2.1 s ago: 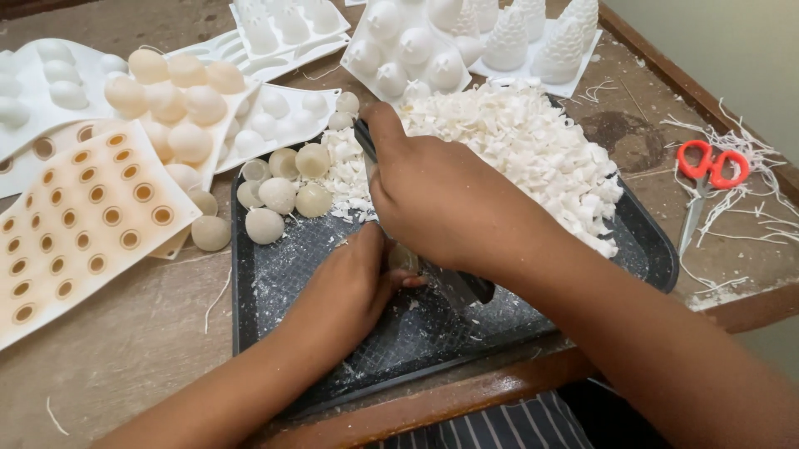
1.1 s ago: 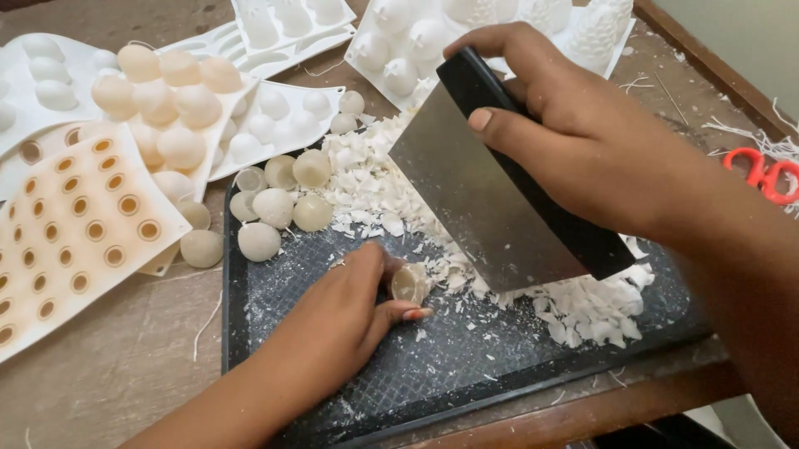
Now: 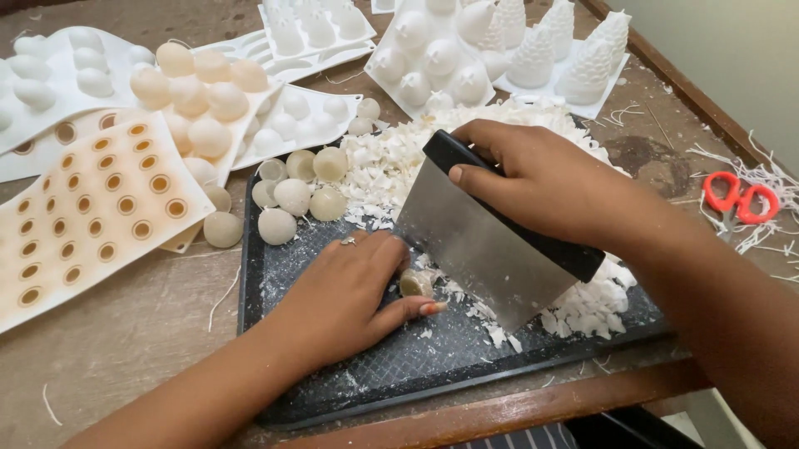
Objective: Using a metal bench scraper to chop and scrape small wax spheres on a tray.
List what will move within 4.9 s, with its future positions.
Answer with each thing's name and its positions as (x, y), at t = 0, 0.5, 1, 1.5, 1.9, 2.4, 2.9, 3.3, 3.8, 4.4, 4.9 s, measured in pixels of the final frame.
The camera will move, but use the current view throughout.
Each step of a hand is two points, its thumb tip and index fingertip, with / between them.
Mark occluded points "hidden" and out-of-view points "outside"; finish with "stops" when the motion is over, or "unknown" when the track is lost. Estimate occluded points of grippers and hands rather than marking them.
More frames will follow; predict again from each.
metal bench scraper with black handle: (489, 231) (500, 214) (509, 318) (542, 231) (516, 264) (548, 223) (538, 229) (523, 155) (475, 200) (452, 217) (426, 228)
translucent beige wax sphere: (415, 284) (334, 209) (346, 225) (360, 231) (370, 243) (394, 260) (394, 269) (403, 277) (411, 281) (413, 278) (422, 282)
left hand: (432, 310)/(392, 269) (346, 222)/(324, 211) (360, 231)/(340, 229) (372, 239)/(344, 238) (384, 255)/(360, 235) (405, 279)/(388, 241) (402, 289)/(403, 250) (410, 310)/(408, 257) (403, 307)/(399, 270) (396, 290)/(389, 270) (390, 292)/(396, 272)
right hand: (458, 177)/(457, 149) (474, 202)/(450, 136) (525, 339)/(449, 308) (505, 228)/(488, 174) (505, 262)/(471, 212) (512, 213)/(497, 160) (499, 218)/(481, 163) (526, 158)/(514, 87) (474, 209)/(458, 133) (451, 229)/(444, 148) (430, 251)/(412, 175)

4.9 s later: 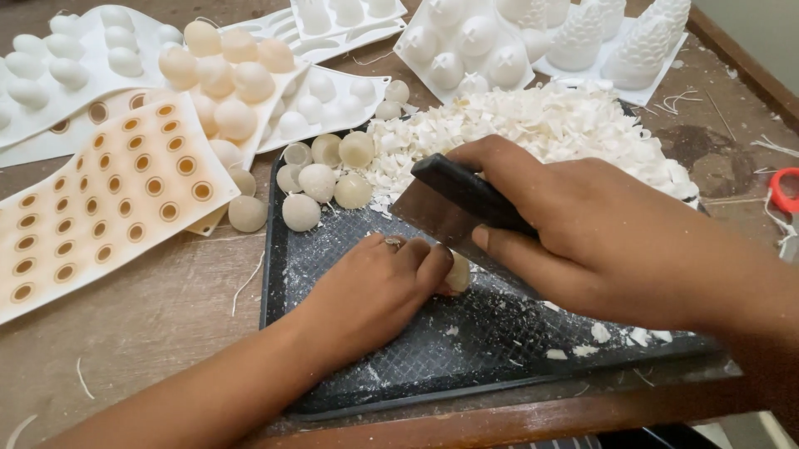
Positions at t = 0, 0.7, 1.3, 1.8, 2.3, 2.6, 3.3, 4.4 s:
metal bench scraper with black handle: (468, 218) (554, 193) (533, 212) (498, 209) (473, 235) (511, 208) (488, 234) (491, 226)
translucent beige wax sphere: (456, 273) (461, 278) (451, 278) (452, 281) (460, 290) (463, 291) (474, 307) (470, 296)
left hand: (422, 283)/(428, 262) (439, 291)/(431, 275) (439, 292)/(417, 276) (435, 293)/(419, 279) (444, 302)/(434, 279) (444, 304)/(432, 284) (446, 310)/(450, 288) (452, 309)/(439, 290)
right hand: (473, 243)/(454, 161) (531, 177)/(531, 111) (515, 182)/(512, 115) (487, 178)/(492, 112) (458, 190)/(455, 143) (478, 170)/(483, 125) (450, 193)/(452, 160) (455, 185)/(463, 136)

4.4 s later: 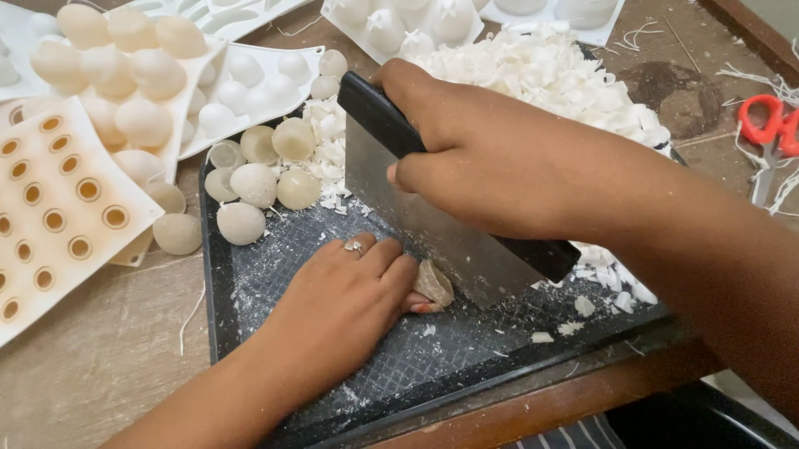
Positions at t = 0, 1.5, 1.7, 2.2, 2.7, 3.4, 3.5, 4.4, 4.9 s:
metal bench scraper with black handle: (437, 212) (484, 185) (469, 190) (457, 206) (451, 231) (487, 192) (488, 192) (475, 220) (469, 225)
translucent beige wax sphere: (432, 286) (430, 282) (422, 287) (438, 291) (449, 300) (437, 291) (441, 297) (434, 297) (436, 302)
left hand: (416, 302)/(400, 285) (438, 321)/(418, 264) (426, 317)/(390, 284) (410, 310)/(419, 290) (416, 321)/(425, 306) (435, 324)/(417, 285) (424, 299)/(416, 287) (418, 274)/(402, 282) (421, 281)/(405, 282)
right hand: (390, 175)/(395, 119) (444, 141)/(437, 85) (437, 157)/(426, 95) (422, 165)/(406, 108) (400, 191)/(394, 152) (431, 153)/(435, 95) (431, 157)/(431, 97) (418, 184)/(416, 125) (431, 192)/(416, 130)

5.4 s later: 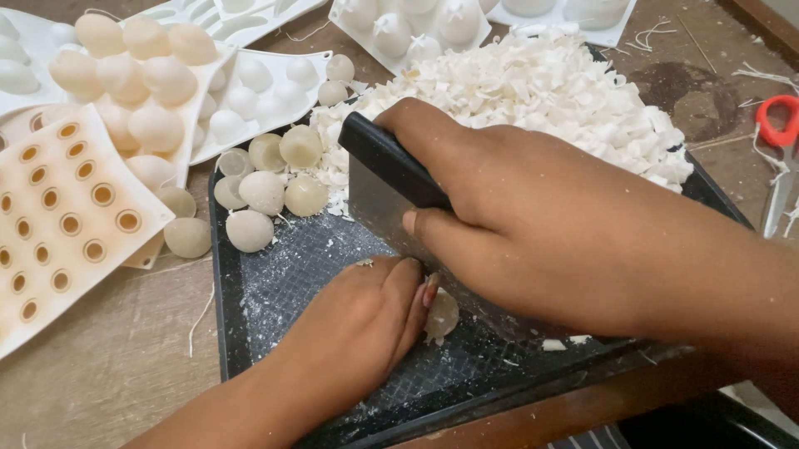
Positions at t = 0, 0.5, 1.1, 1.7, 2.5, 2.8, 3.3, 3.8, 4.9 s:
metal bench scraper with black handle: (418, 218) (447, 243) (471, 214) (471, 202) (433, 219) (452, 191) (482, 177) (477, 178) (444, 201)
translucent beige wax sphere: (441, 313) (446, 319) (430, 307) (426, 302) (432, 303) (430, 304) (442, 283) stops
left hand: (435, 294)/(413, 295) (442, 298)/(416, 301) (419, 279)/(404, 283) (407, 268)/(397, 283) (414, 276)/(399, 278) (414, 272)/(398, 280) (418, 283)/(403, 279) (420, 293)/(407, 289) (440, 297)/(411, 287)
right hand: (417, 226)/(397, 149) (396, 199)/(397, 145) (429, 169)/(427, 108) (439, 158)/(429, 96) (402, 173)/(409, 128) (420, 146)/(415, 88) (444, 133)/(437, 57) (437, 138)/(430, 60) (425, 156)/(421, 84)

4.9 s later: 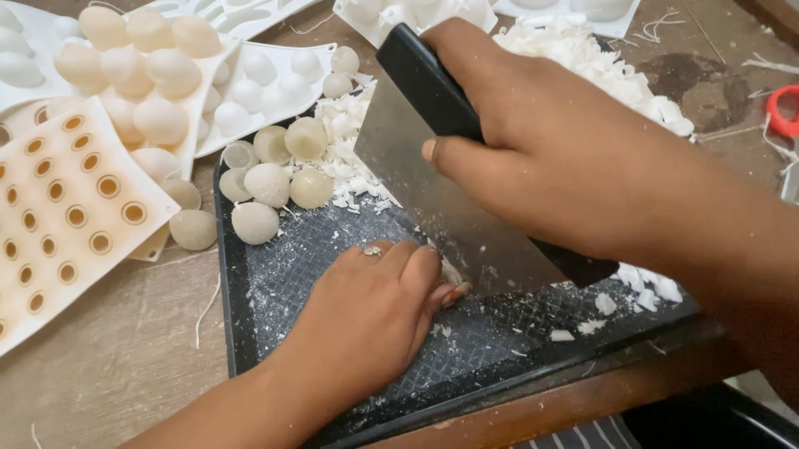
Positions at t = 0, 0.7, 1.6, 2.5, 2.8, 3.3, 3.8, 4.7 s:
metal bench scraper with black handle: (456, 193) (447, 217) (473, 209) (481, 214) (477, 218) (447, 229) (451, 226) (561, 147)
translucent beige wax sphere: (451, 278) (451, 289) (453, 293) (453, 294) (453, 294) (449, 295) (453, 297) (460, 313)
left hand: (450, 290)/(421, 280) (454, 300)/(430, 288) (455, 305)/(428, 299) (452, 306)/(429, 295) (452, 305)/(430, 298) (449, 303)/(425, 294) (452, 309)/(429, 299) (443, 329)/(427, 316)
right hand: (437, 148)/(432, 76) (423, 168)/(433, 125) (428, 168)/(447, 129) (428, 174)/(443, 132) (429, 177)/(438, 138) (418, 180)/(412, 135) (411, 176)/(407, 133) (546, 115)/(537, 50)

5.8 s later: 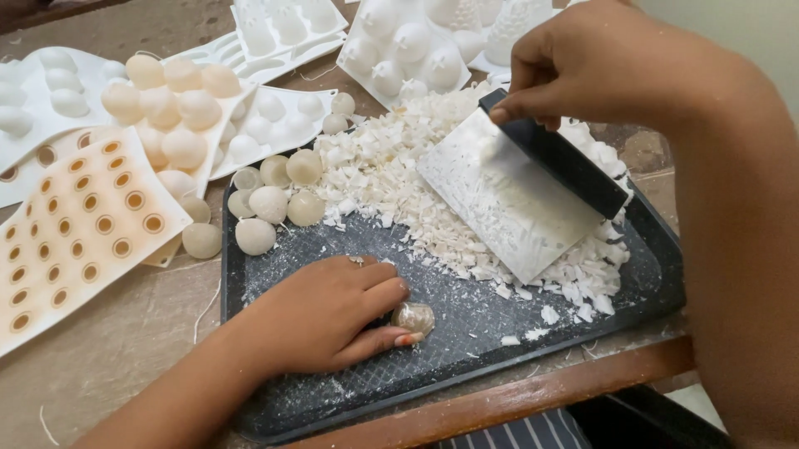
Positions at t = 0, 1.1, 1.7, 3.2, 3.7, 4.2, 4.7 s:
metal bench scraper with black handle: (522, 185) (521, 186) (493, 179) (446, 243) (443, 248) (445, 247) (450, 242)
right hand: (501, 109)/(522, 104) (525, 152)/(546, 106) (469, 138)/(462, 65) (394, 198)/(396, 148) (395, 203)/(401, 159) (391, 197)/(406, 167) (402, 197)/(410, 164)

